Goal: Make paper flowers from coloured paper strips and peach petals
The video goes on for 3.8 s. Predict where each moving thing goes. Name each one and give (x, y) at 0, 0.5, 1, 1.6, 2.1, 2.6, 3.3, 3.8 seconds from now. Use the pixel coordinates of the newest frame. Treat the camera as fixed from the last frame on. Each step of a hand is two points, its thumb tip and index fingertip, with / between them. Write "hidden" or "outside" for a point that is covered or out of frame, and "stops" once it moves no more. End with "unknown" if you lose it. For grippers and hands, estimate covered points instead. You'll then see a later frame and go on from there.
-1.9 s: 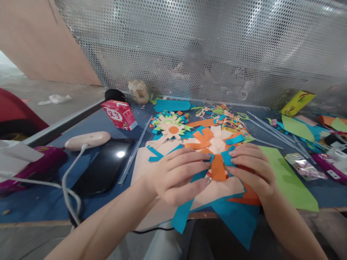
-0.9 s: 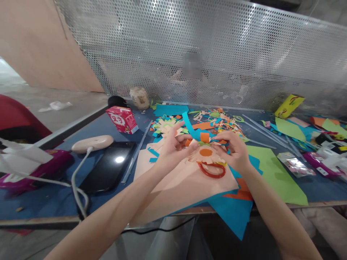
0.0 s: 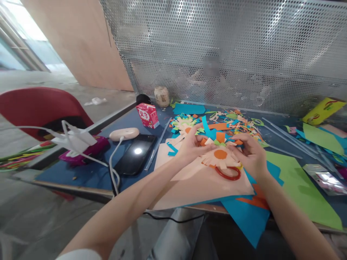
peach, orange and blue paper flower: (220, 149) (219, 149) (217, 148) (217, 146) (222, 140) (220, 141) (206, 131) (204, 130)
yellow hot glue gun: (250, 137) (250, 137) (250, 137) (250, 137) (250, 137) (250, 137) (248, 139) (254, 125)
left hand: (216, 147)/(206, 125) (219, 148)/(206, 127) (216, 146)/(203, 123) (216, 147)/(204, 121) (213, 146)/(195, 109) (209, 134)/(206, 136) (205, 135)/(197, 137) (201, 132)/(197, 131)
right hand: (230, 146)/(230, 141) (229, 146)/(230, 141) (227, 146)/(228, 139) (224, 147)/(227, 147) (233, 145)/(230, 144) (231, 146)/(228, 151) (246, 147)/(250, 147) (250, 133)/(254, 136)

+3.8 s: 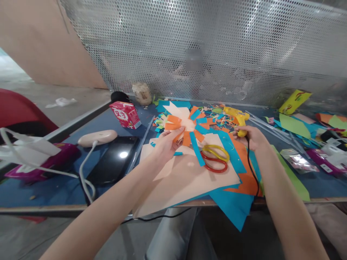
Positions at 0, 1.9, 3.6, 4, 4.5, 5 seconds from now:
peach, orange and blue paper flower: (189, 126) hidden (186, 124) (153, 118) (168, 122) (181, 125)
yellow hot glue gun: (237, 118) (248, 118) (237, 120) (232, 122) (231, 123) (236, 122)
right hand: (235, 126)/(238, 129) (238, 125)/(241, 119) (229, 127)/(227, 128) (225, 130)/(225, 132) (224, 132)/(225, 134) (229, 130)/(224, 132)

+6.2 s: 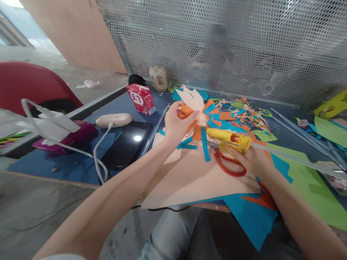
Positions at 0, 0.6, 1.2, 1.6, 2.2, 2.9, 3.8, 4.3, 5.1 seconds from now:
peach, orange and blue paper flower: (200, 118) (200, 118) (201, 119) (200, 119) (199, 117) (208, 124) (197, 113) (188, 104) (193, 107)
yellow hot glue gun: (230, 139) (230, 139) (228, 139) (229, 138) (243, 135) stops
scissors with red and yellow handles: (227, 157) (227, 157) (227, 157) (227, 157) (227, 157) (229, 159) (226, 155) (224, 152) (234, 156)
left hand: (198, 113)/(188, 108) (197, 112)/(187, 108) (197, 114)/(188, 110) (196, 112)/(188, 110) (196, 112)/(188, 109) (205, 117)/(197, 117) (192, 107)/(183, 105) (182, 98)/(173, 95) (188, 102)/(178, 93)
right hand: (229, 152)/(227, 147) (227, 148)/(231, 152) (224, 149)/(228, 151) (230, 148)/(228, 148) (243, 134)/(248, 147) (220, 151)/(219, 147) (226, 153)/(226, 147) (225, 156)/(230, 150) (227, 164)/(237, 156)

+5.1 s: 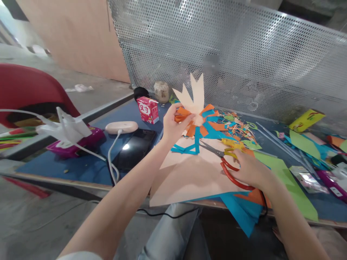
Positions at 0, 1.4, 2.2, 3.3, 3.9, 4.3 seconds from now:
peach, orange and blue paper flower: (197, 119) (194, 116) (203, 124) (209, 129) (208, 129) (206, 130)
scissors with red and yellow handles: (228, 160) (228, 161) (235, 163) stops
left hand: (193, 115)/(185, 109) (189, 111)/(180, 109) (199, 117)/(190, 116) (206, 123)/(195, 118) (204, 122)/(194, 119) (200, 128)/(199, 130)
right hand: (222, 166)/(230, 160) (227, 163)/(230, 159) (202, 147)/(206, 156) (205, 143)/(208, 158) (207, 142)/(207, 158) (222, 138)/(234, 120)

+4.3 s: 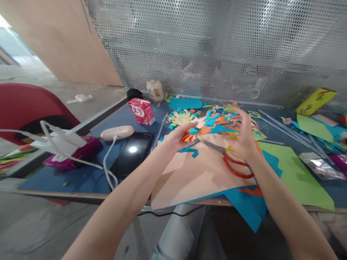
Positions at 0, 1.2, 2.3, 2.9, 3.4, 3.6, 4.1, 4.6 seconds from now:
peach, orange and blue paper flower: (203, 126) (215, 138) (226, 146) (225, 145) (217, 137) (215, 138) (213, 139) (215, 133)
left hand: (197, 124)/(196, 126) (209, 135)/(210, 118) (217, 162)/(218, 160) (211, 149)/(220, 146) (212, 135)/(207, 113) (213, 135)/(207, 115) (205, 121)/(198, 99) (190, 112)/(186, 105)
right hand: (221, 132)/(232, 111) (222, 136)/(232, 142) (242, 151)/(233, 149) (242, 151)/(231, 147) (223, 140)/(229, 143) (222, 137)/(230, 144) (221, 136)/(230, 143) (224, 131)/(227, 134)

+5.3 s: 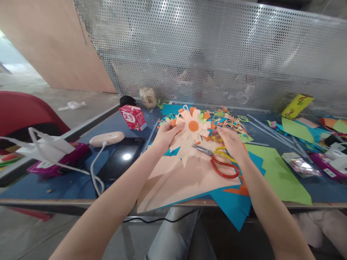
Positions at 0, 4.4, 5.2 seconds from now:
peach, orange and blue paper flower: (194, 126) (198, 158) (200, 160)
yellow hot glue gun: hidden (236, 124) (213, 137)
left hand: (188, 125)/(184, 124) (198, 144)/(198, 146) (200, 147)/(200, 149)
right hand: (216, 129)/(214, 136) (228, 135)/(240, 125) (210, 141)/(207, 141)

